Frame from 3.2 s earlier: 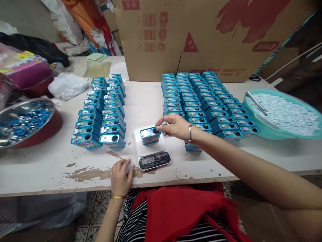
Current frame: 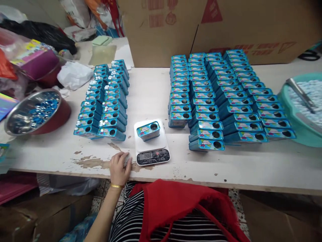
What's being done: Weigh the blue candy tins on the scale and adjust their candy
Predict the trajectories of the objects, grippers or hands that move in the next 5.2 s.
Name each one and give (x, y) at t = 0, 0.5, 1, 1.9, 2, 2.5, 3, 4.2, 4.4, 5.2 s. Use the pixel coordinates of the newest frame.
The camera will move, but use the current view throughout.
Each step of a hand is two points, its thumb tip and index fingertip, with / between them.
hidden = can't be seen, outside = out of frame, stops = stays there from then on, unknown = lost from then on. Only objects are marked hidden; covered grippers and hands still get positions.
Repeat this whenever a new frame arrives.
blue candy tin: (149, 131) (149, 131) (149, 131) (149, 131) (149, 131) (149, 131) (149, 129) (179, 124) stops
blue candy tin: (110, 134) (110, 134) (110, 134) (110, 134) (110, 134) (110, 134) (110, 134) (110, 134) (110, 135) (144, 129)
left hand: (130, 159)/(129, 153) (129, 160)/(128, 154) (129, 160)/(128, 155) (130, 159)/(128, 154) (130, 160)/(128, 154) (138, 152)/(131, 138) (151, 138)/(148, 127) (134, 134)/(128, 125) (112, 141)/(110, 136) (147, 131)/(148, 126)

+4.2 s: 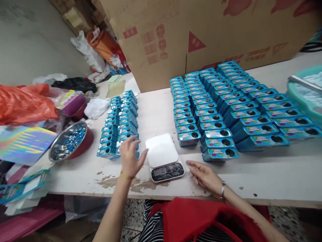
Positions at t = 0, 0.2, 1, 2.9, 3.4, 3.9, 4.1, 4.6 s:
blue candy tin: (128, 152) (128, 152) (156, 144) (152, 143) stops
left hand: (148, 150)/(142, 142) (130, 158)/(128, 153) (159, 146)/(159, 141) (127, 166)/(127, 166) unknown
right hand: (188, 167)/(185, 163) (179, 167)/(177, 162) (181, 172)/(182, 171) unknown

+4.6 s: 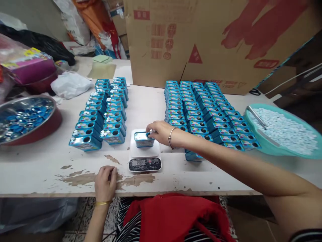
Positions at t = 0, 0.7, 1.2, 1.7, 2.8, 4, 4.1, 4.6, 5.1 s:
left hand: (116, 169)/(116, 170) (117, 169)/(117, 169) (117, 169)/(117, 169) (117, 170)/(117, 170) (117, 169)/(117, 169) (120, 169)/(117, 165) (120, 167)/(118, 159) (147, 145)/(140, 123) (126, 146)/(115, 128)
right hand: (150, 136)/(147, 134) (156, 132)/(158, 130) (150, 135)/(148, 135) (163, 131)/(161, 129) (146, 134)/(150, 135) (174, 169)/(176, 177) stops

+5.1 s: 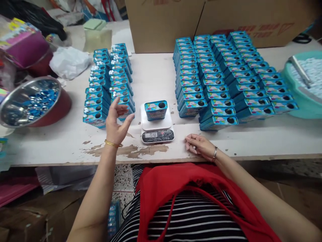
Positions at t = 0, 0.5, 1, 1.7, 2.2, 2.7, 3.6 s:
blue candy tin: (156, 110) (158, 110) (200, 111) (195, 112) stops
blue candy tin: (124, 111) (124, 111) (124, 111) (119, 109) (154, 103) (153, 108) (153, 108)
left hand: (134, 116)/(119, 97) (158, 117)/(150, 94) (204, 118)/(206, 104) (124, 112)/(121, 111) (160, 105)/(155, 108) (140, 103)/(135, 96) (150, 121)/(144, 104)
right hand: (185, 138)/(187, 142) (187, 140)/(188, 143) (184, 136)/(185, 140) (188, 137)/(185, 144) (188, 134)/(184, 136) (187, 134)/(185, 139) (156, 97)/(156, 98)

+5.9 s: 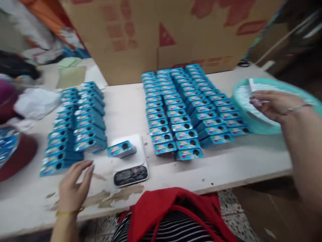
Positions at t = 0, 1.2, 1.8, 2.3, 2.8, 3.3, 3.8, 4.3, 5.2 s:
blue candy tin: (121, 149) (121, 149) (121, 149) (121, 149) (121, 149) (121, 149) (121, 149) (124, 151) (112, 100)
left hand: (93, 170)/(93, 166) (92, 186)/(96, 181) (94, 184)/(97, 179) (95, 184)/(98, 179) (94, 184)/(96, 180) (101, 178)/(96, 166) (114, 172)/(107, 157) (124, 162)/(120, 145) (112, 102)/(112, 94)

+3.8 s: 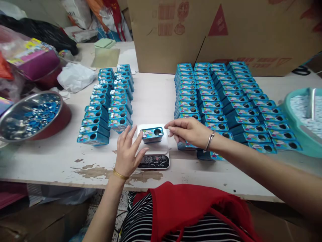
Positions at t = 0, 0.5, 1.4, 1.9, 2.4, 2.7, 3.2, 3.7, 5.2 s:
blue candy tin: (152, 134) (155, 132) (150, 80) (164, 67) (168, 68) stops
blue candy tin: (120, 124) (120, 124) (120, 124) (119, 124) (119, 123) (131, 125) (155, 134) (152, 135) hidden
left hand: (146, 148)/(145, 133) (158, 141)/(159, 125) (152, 82)/(152, 74) (166, 66)/(168, 56) (121, 131)/(121, 126) (129, 130)/(128, 129) (156, 138)/(156, 127) (127, 161)/(127, 156) unknown
right hand: (168, 130)/(163, 130) (164, 139)/(156, 130) (238, 121)/(221, 122) unknown

